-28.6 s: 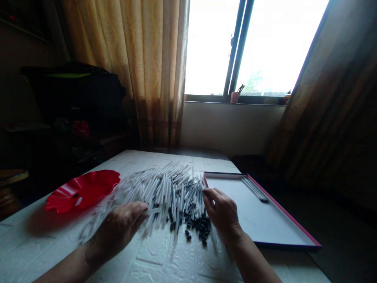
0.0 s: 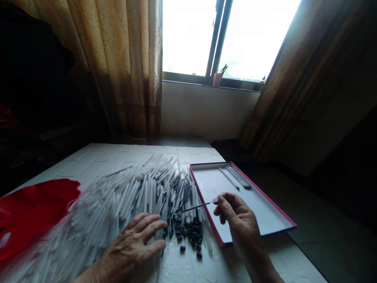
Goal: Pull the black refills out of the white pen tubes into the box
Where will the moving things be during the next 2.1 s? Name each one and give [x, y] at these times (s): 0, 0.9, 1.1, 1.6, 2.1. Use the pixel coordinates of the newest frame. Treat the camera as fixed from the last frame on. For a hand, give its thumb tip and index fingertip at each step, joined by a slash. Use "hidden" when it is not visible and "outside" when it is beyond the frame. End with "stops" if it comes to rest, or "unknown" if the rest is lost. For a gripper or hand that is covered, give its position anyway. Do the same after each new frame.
black pen refill: [198, 207] [212, 218] [209, 219] [194, 232] [192, 237]
white translucent pen tube: hidden hidden [151, 234] [154, 255] [155, 256]
left hand: [157, 236]/[164, 245] [153, 244]/[164, 243] [132, 229]/[140, 220] [154, 258]/[164, 244] [155, 259]/[166, 246]
right hand: [218, 196]/[217, 201] [243, 212]/[236, 212] [237, 211]/[231, 212] [218, 218]/[213, 219] [210, 221]/[207, 221]

